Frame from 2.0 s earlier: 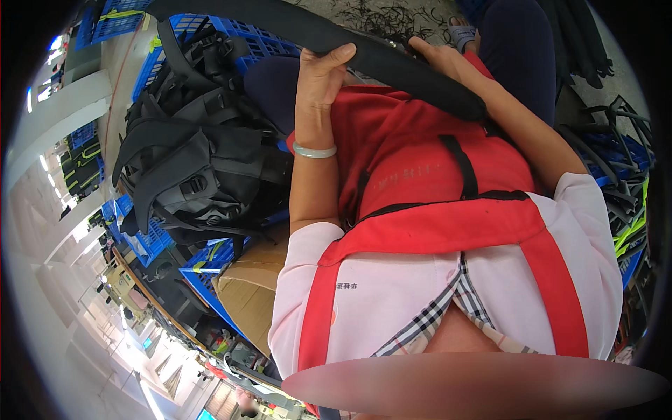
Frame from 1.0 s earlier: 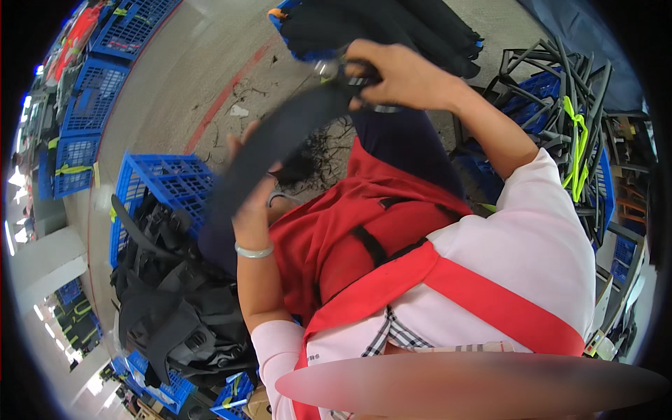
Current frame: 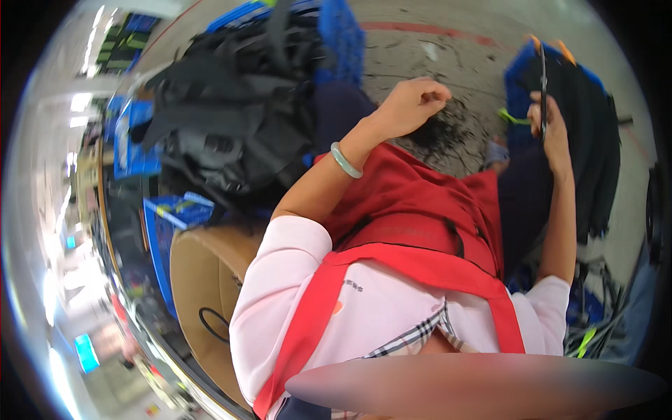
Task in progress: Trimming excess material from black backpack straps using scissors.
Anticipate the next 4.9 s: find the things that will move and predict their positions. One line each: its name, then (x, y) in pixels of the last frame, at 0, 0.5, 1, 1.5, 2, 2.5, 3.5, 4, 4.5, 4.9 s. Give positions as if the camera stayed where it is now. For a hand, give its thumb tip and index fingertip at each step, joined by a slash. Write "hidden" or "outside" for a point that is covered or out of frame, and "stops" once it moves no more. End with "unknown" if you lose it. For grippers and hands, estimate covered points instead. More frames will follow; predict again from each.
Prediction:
black padded backpack strap: (200, 113) (200, 113) (215, 129) (239, 99) (388, 76) (397, 79) (385, 69) (387, 74) (388, 69) (387, 67)
black-handled scissors: (543, 97) (495, 109) (496, 114) (481, 124) (448, 108) (445, 108) (433, 108) stops
left hand: (439, 103)/(443, 96) (204, 110)/(173, 110) (205, 118)/(164, 125) (203, 101)/(205, 81) (383, 75)/(388, 68) (402, 95)/(408, 88) (388, 70)/(385, 59) (387, 71)/(384, 56) (394, 77)/(391, 63) (400, 81)/(398, 67)
right hand: (535, 107)/(530, 96) (492, 120)/(491, 116) (493, 126)/(495, 124) (463, 126)/(469, 124) (422, 132)/(431, 128) (427, 120)/(427, 123) (418, 141)/(438, 110) (419, 140)/(439, 112) (421, 134)/(438, 113) (422, 134)/(441, 107)

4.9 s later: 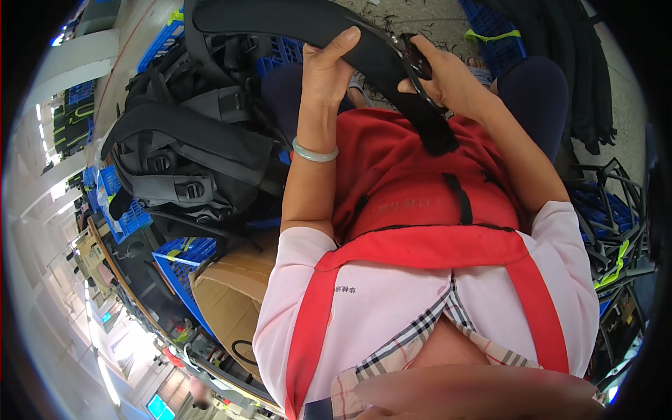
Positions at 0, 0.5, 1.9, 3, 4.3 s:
black padded backpack strap: (331, 25) (331, 27) (419, 90) (426, 110) (450, 151)
black-handled scissors: (404, 52) (407, 54) (455, 42) (481, 87) (535, 135)
left hand: (352, 36)/(343, 21) (351, 36)/(341, 21) (419, 56)/(424, 47) (430, 62)/(430, 51) (484, 133)/(489, 116)
right hand: (398, 86)/(409, 49) (397, 81)/(407, 57) (435, 50)/(438, 54) (472, 123)/(484, 100) (531, 175)/(547, 149)

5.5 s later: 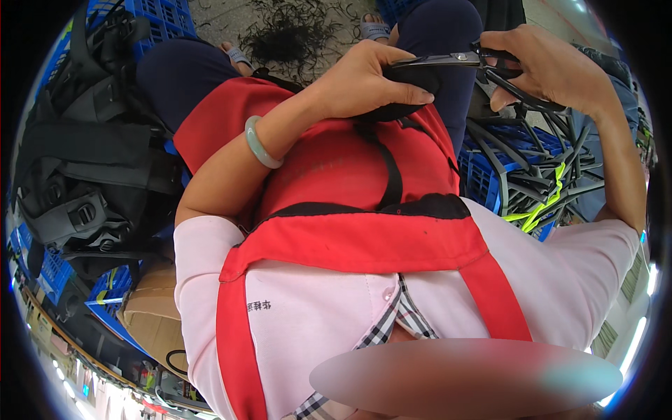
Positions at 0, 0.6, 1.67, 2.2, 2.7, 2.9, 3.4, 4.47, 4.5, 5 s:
black padded backpack strap: (383, 109) (362, 92) outside outside outside outside outside outside stops
black-handled scissors: (478, 60) (477, 35) (347, 31) (347, 35) (346, 33) (340, 32) (343, 38) (331, 38) stops
left hand: (425, 101)/(431, 85) (402, 53)/(397, 35) (289, 16)/outside (285, 15)/outside (288, 14)/(280, 2) (278, 14)/(272, 3) (276, 16)/(272, 1) (278, 19)/outside (278, 19)/outside (255, 11)/(253, 2)
right hand: (498, 90)/(491, 40) (496, 70)/(520, 44) (346, 78)/(360, 41) (345, 80)/(353, 47) (343, 73)/(357, 46) (341, 83)/(354, 48) (339, 68)/(351, 46) (329, 74)/(341, 43) (330, 72)/(341, 43) (331, 68)/(334, 43)

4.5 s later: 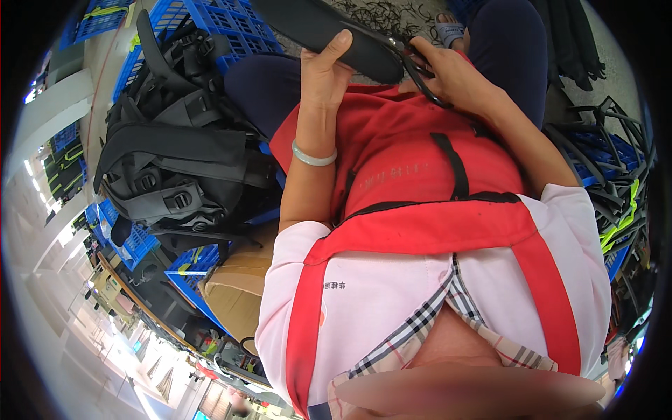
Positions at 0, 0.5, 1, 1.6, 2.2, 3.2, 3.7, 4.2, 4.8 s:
black padded backpack strap: (294, 15) (297, 16) (295, 16) (290, 12) (293, 17) (296, 17) (309, 18) (329, 44) (327, 39)
black-handled scissors: (402, 49) (399, 51) (398, 49) (394, 44) (394, 44) (391, 38) (396, 43) stops
left hand: (348, 38)/(338, 19) (325, 31)/(321, 22) (335, 36)/(330, 20) (341, 34)/(329, 22) (337, 42)/(328, 21) (342, 39)/(330, 17) (351, 37)/(342, 21) (313, 22)/(315, 13) (333, 36)/(319, 15)
right hand: (406, 84)/(413, 54) (408, 79)/(407, 55) (408, 86)/(411, 50) (403, 75)/(401, 45) (415, 83)/(405, 44) (402, 75)/(398, 39) (402, 65)/(401, 44) (404, 60)/(413, 42) (409, 66)/(406, 41)

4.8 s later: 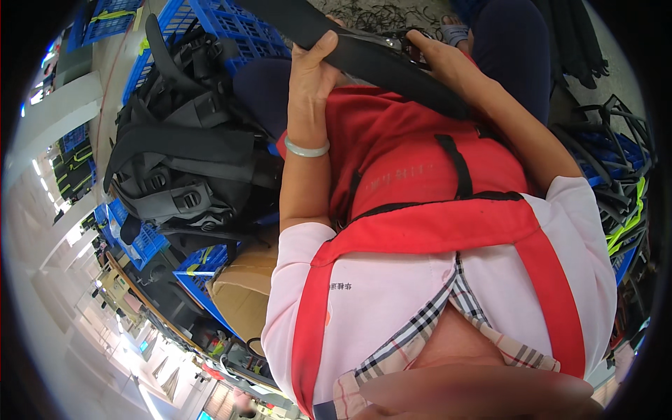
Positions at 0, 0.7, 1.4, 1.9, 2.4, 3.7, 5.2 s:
black padded backpack strap: (331, 42) (344, 45) (343, 48) (348, 51) (349, 47) (353, 47) (348, 50)
black-handled scissors: (402, 46) (395, 40) (392, 41) (392, 42) (387, 40) (386, 35) (380, 31)
left hand: (336, 39)/(322, 19) (328, 34)/(333, 20) (333, 37)/(328, 20) (320, 28)/(320, 16) (334, 34)/(327, 21) (345, 38)/(338, 18) (293, 18)/(292, 4)
right hand: (412, 68)/(409, 43) (407, 68)/(401, 36) (415, 69)/(400, 36) (406, 66)/(399, 41) (395, 65)/(393, 42) (399, 60)/(389, 33) (390, 57)/(387, 37)

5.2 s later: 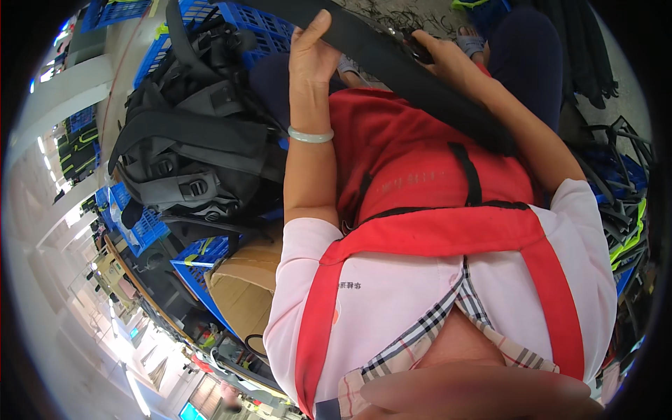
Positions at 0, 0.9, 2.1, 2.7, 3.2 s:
black-handled scissors: (404, 37) (392, 28) (390, 31) (376, 25) (380, 25)
left hand: (322, 16)/(323, 2) (339, 25)/(332, 13) (344, 30)/(337, 14) (316, 19)/(308, 9) (319, 17)/(314, 7)
right hand: (411, 64)/(411, 44) (404, 60)/(399, 30) (405, 54)/(394, 26) (389, 49)/(385, 14) (390, 47)/(382, 19)

